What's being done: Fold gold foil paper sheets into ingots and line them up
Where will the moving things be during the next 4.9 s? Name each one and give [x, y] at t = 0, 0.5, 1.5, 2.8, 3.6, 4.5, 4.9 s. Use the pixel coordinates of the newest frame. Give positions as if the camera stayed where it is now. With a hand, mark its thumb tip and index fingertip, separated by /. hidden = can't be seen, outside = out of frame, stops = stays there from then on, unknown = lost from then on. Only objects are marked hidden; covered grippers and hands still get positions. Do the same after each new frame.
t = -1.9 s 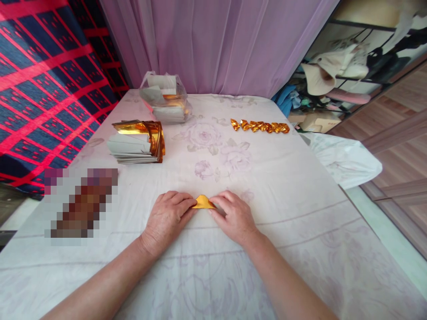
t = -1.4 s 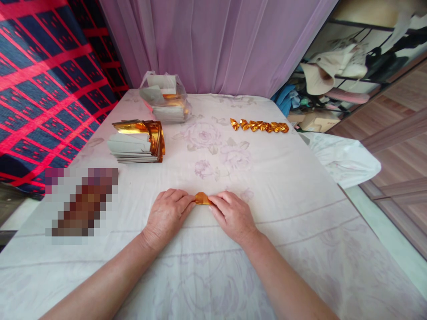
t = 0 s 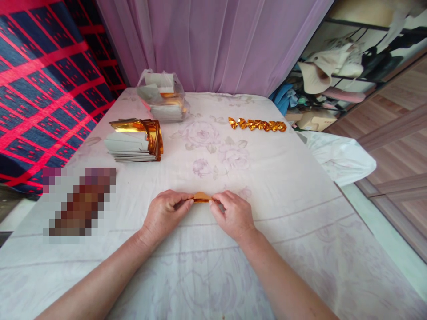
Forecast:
left hand: [191, 199]/[194, 198] [189, 199]/[190, 199] [190, 202]/[189, 207] [194, 205]/[190, 212] [195, 206]/[191, 215] [195, 204]/[188, 208] [193, 203]/[190, 202]
right hand: [213, 200]/[212, 202] [214, 202]/[212, 208] [214, 202]/[213, 210] [214, 204]/[214, 214] [213, 204]/[213, 215] [214, 203]/[214, 213] [215, 201]/[216, 205]

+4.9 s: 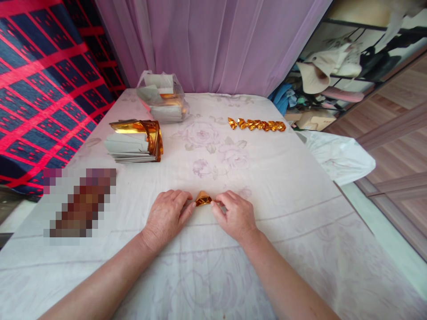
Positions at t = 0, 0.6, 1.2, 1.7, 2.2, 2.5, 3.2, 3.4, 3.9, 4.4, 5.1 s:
gold foil paper ingot: [204, 199] [207, 192] [222, 131] [222, 122] [223, 120] stops
left hand: [193, 204]/[190, 203] [177, 186]/[178, 190] [165, 174]/[169, 178] [155, 170]/[163, 171] [155, 170]/[163, 172] [156, 170]/[164, 171] [156, 170]/[163, 172] [156, 170]/[163, 172] [156, 170]/[164, 171] [156, 170]/[163, 170] [156, 169]/[158, 166]
right hand: [215, 202]/[216, 205] [222, 199]/[221, 208] [227, 140]/[225, 144] [224, 130]/[224, 132] [223, 128]/[224, 131] [224, 128]/[225, 130] [223, 129]/[228, 128] [224, 128]/[228, 129] [223, 127]/[225, 131] [218, 135]/[222, 132] [223, 160]/[221, 155]

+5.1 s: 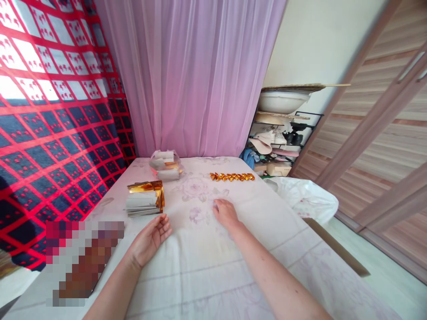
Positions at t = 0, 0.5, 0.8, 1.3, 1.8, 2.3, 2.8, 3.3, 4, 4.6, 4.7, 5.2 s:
small stack of gold foil sheets: hidden hidden hidden hidden hidden [149, 188] hidden hidden [179, 185] [183, 197] stops
left hand: [161, 220]/[164, 216] [157, 220]/[160, 215] [159, 218]/[162, 217] [142, 187]/[138, 185] [143, 186]/[140, 184] [146, 188]/[142, 185] unknown
right hand: [215, 208]/[213, 203] [223, 221]/[219, 221] stops

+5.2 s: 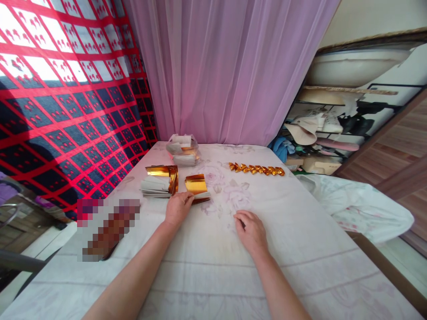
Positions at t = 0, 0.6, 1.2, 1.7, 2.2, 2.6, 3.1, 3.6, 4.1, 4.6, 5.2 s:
gold foil sheet with grey back: hidden [195, 192] [192, 194] [189, 186] [226, 209] [226, 223] [226, 224] [225, 224] [225, 216] [222, 215] [218, 241]
left hand: [192, 197]/[194, 198] [193, 197]/[191, 196] [193, 197]/[191, 199] [185, 190]/[188, 190] [225, 229]/[227, 230] [226, 246]/[229, 247] [229, 248]/[228, 248] [228, 247]/[229, 248] [224, 238]/[226, 237] [207, 218]/[211, 216] [206, 217]/[212, 216]
right hand: [239, 218]/[233, 217] [239, 218]/[233, 217] [239, 218]/[233, 217] [239, 218]/[233, 218] [246, 213]/[241, 211] [239, 214]/[240, 203] [236, 209]/[232, 203] [233, 209]/[228, 199] [236, 203]/[231, 201] [244, 222]/[236, 224] [242, 251]/[230, 257]

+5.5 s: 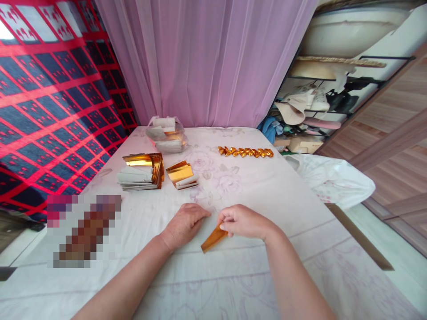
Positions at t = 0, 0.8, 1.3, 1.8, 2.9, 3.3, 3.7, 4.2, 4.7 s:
gold foil sheet with grey back: [213, 235] [207, 224] [207, 225] [209, 226] [207, 220] [211, 213] [210, 214] [208, 213] [206, 217]
left hand: [203, 218]/[212, 218] [203, 221]/[200, 210] [201, 221]/[201, 214] [201, 221]/[205, 212] [203, 212]/[202, 218] [201, 206]/[198, 208] [200, 205]/[198, 208] [198, 204]/[197, 208] [195, 207]/[196, 210]
right hand: [224, 228]/[218, 232] [214, 212]/[209, 206] [214, 213]/[210, 205] [216, 214]/[213, 215] [214, 210]/[213, 213] [219, 205]/[218, 207] [220, 205]/[220, 207] [220, 205]/[218, 208] [217, 208]/[214, 210]

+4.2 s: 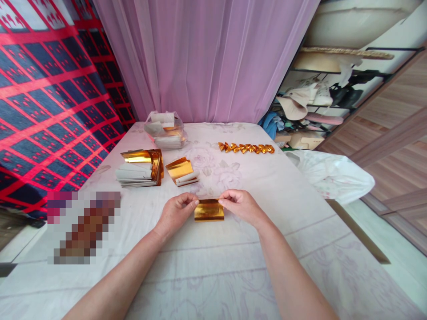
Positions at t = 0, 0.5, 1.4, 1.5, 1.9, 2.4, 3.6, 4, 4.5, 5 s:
left hand: [198, 201]/[198, 205] [196, 204]/[196, 206] [195, 205]/[195, 204] [194, 205]/[196, 203] [196, 207]/[199, 206] [198, 214]/[199, 207] [199, 223]/[199, 207] [198, 222]/[198, 207] [207, 223]/[199, 208] [192, 226]/[200, 206]
right hand: [220, 201]/[219, 204] [217, 204]/[214, 206] [217, 205]/[215, 208] [217, 205]/[215, 205] [218, 206]/[210, 210] [212, 214]/[211, 212] [212, 225]/[210, 212] [222, 224]/[208, 213] stops

